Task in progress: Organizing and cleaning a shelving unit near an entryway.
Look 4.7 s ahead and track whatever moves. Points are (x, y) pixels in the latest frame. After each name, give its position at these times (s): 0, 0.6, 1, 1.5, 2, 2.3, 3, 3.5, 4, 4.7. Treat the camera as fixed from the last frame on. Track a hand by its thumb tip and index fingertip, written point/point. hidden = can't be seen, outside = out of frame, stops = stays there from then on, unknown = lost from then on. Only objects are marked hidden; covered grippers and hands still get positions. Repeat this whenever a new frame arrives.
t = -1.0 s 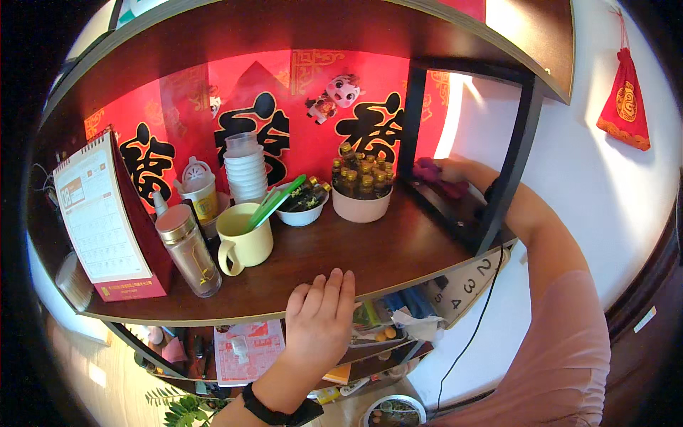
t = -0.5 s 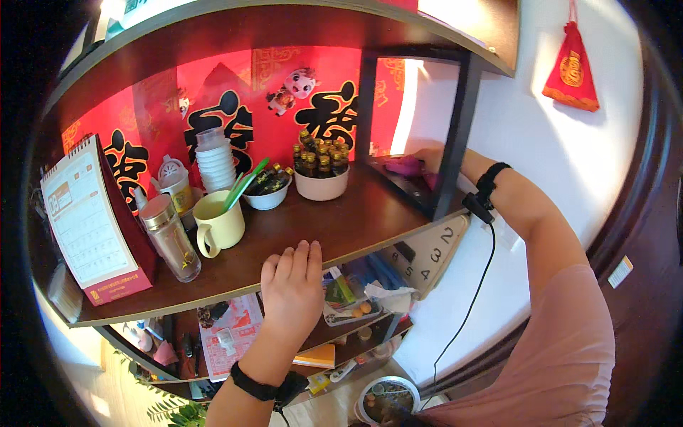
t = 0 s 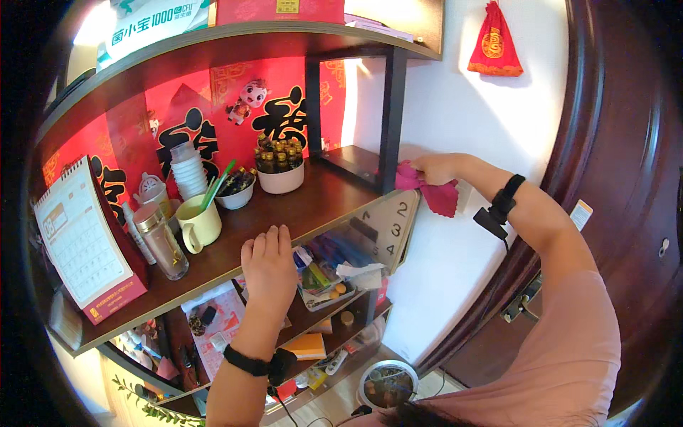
magenta cleaning cloth: (429, 187) (482, 360) (461, 328) (415, 333) (419, 303) (418, 284) (422, 220) (428, 214) (418, 217) (412, 224)
left hand: (286, 253)/(282, 227) (291, 250)/(283, 225) (324, 263)/(317, 235) (422, 304)/(421, 291) (416, 270)/(417, 278) (417, 254)/(417, 252) (424, 186)/(426, 173) (431, 178)/(434, 167) (435, 177)/(437, 167) (439, 179)/(440, 169)
right hand: (424, 180)/(414, 180) (477, 345)/(477, 341) (460, 322)/(461, 318) (429, 306)/(421, 302) (437, 281)/(447, 272) (409, 298)/(415, 264) (421, 222)/(417, 209) (421, 214)/(417, 201) (426, 222)/(404, 220) (404, 230)/(393, 227)

